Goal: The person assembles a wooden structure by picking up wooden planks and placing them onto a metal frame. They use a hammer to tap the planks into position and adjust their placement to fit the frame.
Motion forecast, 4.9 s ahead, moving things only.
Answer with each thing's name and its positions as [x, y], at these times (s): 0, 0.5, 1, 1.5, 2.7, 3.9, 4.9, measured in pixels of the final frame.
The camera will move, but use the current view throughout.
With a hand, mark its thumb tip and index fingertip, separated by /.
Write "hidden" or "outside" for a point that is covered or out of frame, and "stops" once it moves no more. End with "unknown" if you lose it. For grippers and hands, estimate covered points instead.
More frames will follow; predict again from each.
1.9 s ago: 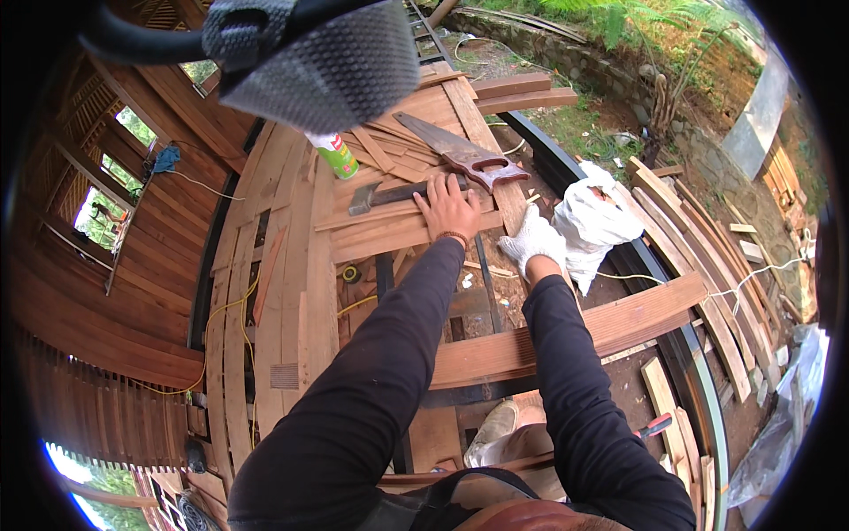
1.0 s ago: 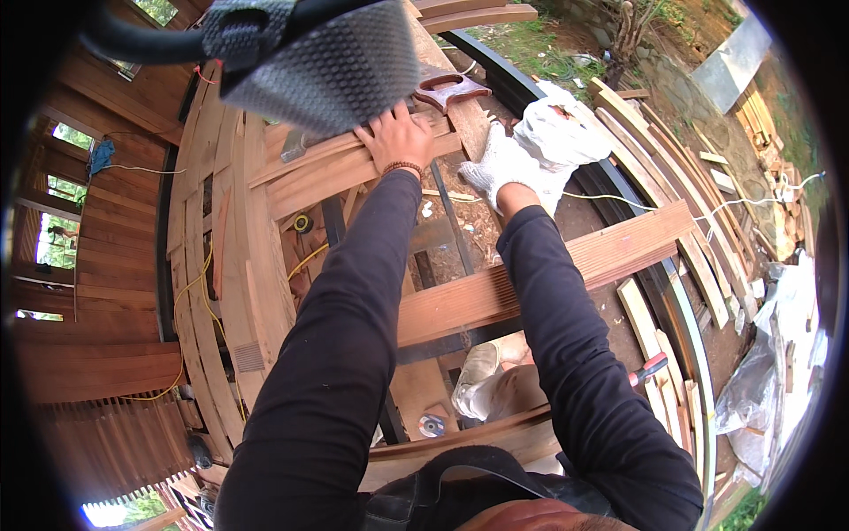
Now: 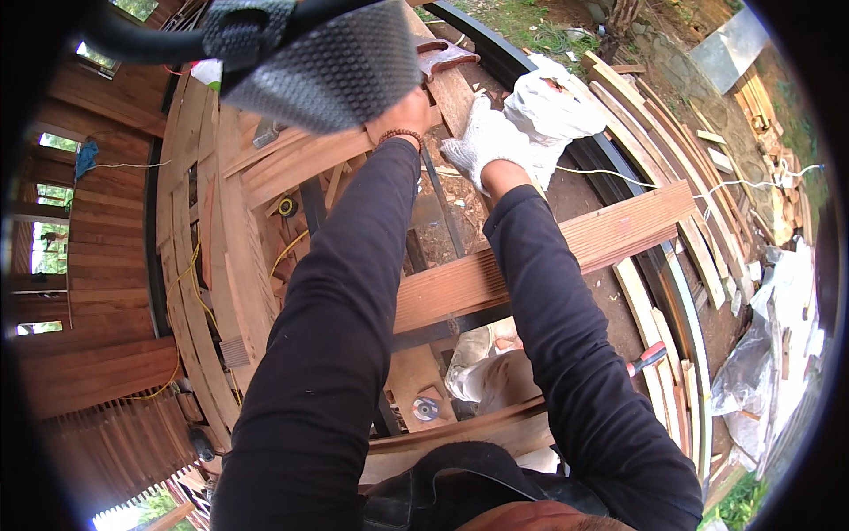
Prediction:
hatchet with dark handle: [268, 131] [268, 131] [268, 131] [268, 131] [268, 131] [360, 147] [424, 175]
thin wooden slat: [338, 143] [337, 152] [305, 167] [289, 180] [366, 146] [365, 140] [367, 137]
left hand: [410, 85]/[398, 73] [412, 83]/[401, 73] [411, 81]/[401, 71] [409, 81]/[399, 73] [417, 130]/[404, 112] [420, 125]/[417, 106] [409, 122]/[416, 110]
right hand: [449, 143]/[487, 106] [453, 140]/[493, 100] [455, 143]/[492, 102] [452, 142]/[491, 99] [465, 139]/[494, 103] [563, 77]/[543, 41] [513, 140]/[514, 107]

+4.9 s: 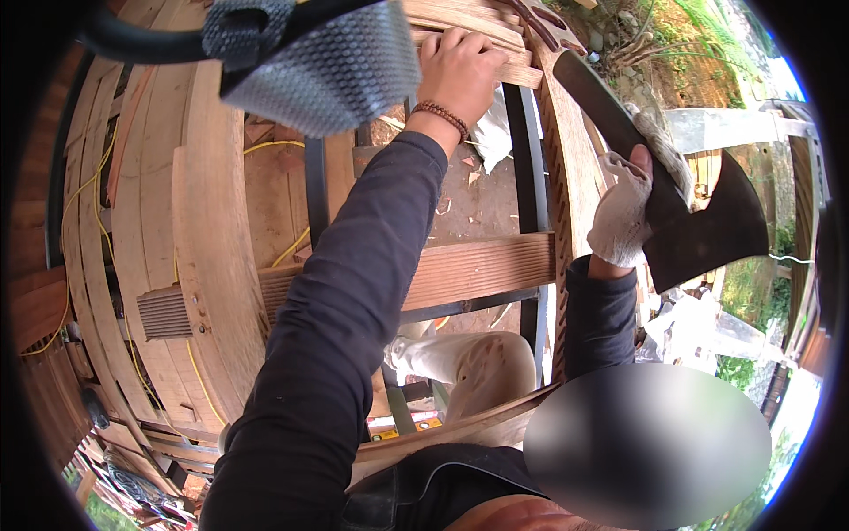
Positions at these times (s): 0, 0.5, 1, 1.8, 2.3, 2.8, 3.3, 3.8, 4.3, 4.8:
hatchet with dark handle: [657, 179] [624, 142] [633, 173] [629, 162] [610, 127] [606, 68] [608, 56] [603, 55] [638, 125] [629, 135]
thin wooden slat: [427, 60] [428, 53] [427, 58] [427, 57] [430, 55] [412, 48] stops
right hand: [632, 158]/[636, 130] [580, 118]/[598, 95] [589, 162]/[603, 125] [581, 146]/[581, 116] [562, 121]/[566, 108] [590, 55]/[584, 46] [593, 48]/[592, 38] [579, 44]/[582, 31] [607, 111]/[623, 101] [582, 115]/[591, 97]

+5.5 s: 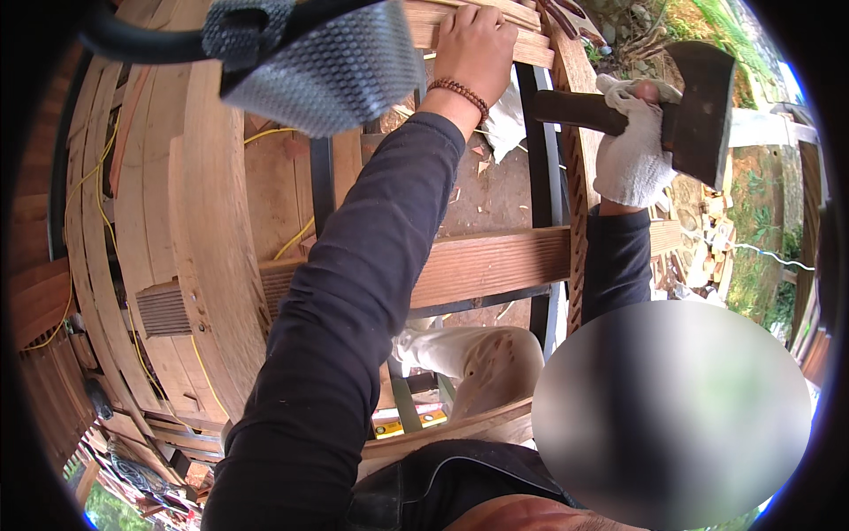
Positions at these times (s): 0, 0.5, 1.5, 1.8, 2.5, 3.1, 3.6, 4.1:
hatchet with dark handle: [650, 117] outside outside stops
thin wooden slat: [431, 29] [411, 33] [415, 41] [403, 45] [417, 33] [405, 20] [417, 27] [410, 28]
left hand: [504, 46]/[507, 40] [499, 42]/[499, 38] [409, 55]/[415, 22] [408, 52]/[416, 24] [429, 52]/[438, 27] [429, 38]/[430, 15] [396, 13]/outside [401, 14]/outside
right hand: [624, 101]/[632, 88] outside [461, 68]/[463, 30] [469, 59]/[465, 37] [477, 51]/[475, 30] [472, 57]/[476, 30] [487, 31]/[504, 1] [477, 35]/[482, 12]

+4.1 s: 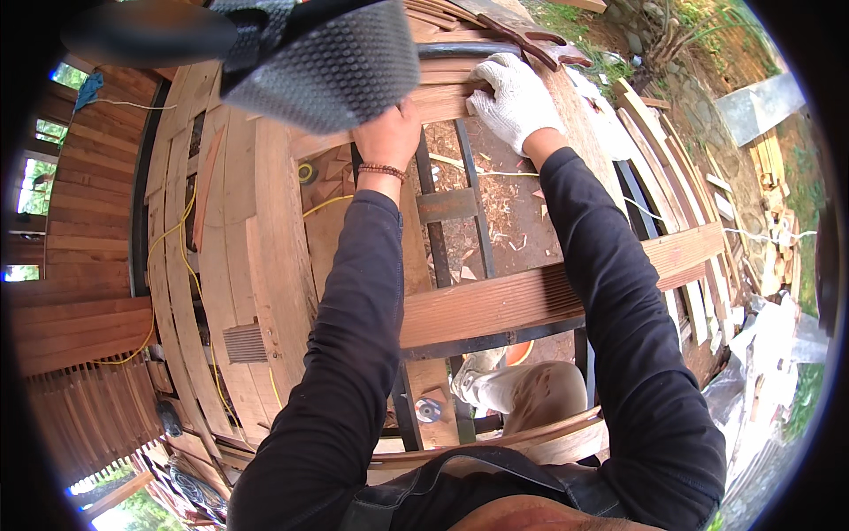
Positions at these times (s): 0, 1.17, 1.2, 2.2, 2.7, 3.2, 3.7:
thin wooden slat: [418, 106] [399, 125] [400, 128] stops
left hand: [407, 96]/[394, 63] [463, 117]/[463, 108] [465, 117]/[466, 108] [502, 125]/[475, 99] [469, 124]/[455, 104] [474, 129]/[460, 107] [473, 133]/[458, 110]
right hand: [475, 97]/[475, 74] [527, 72]/[531, 44] [530, 70]/[535, 45] [540, 110]/[541, 83] [513, 127]/[520, 88] [513, 129]/[520, 92] [512, 135]/[511, 97]

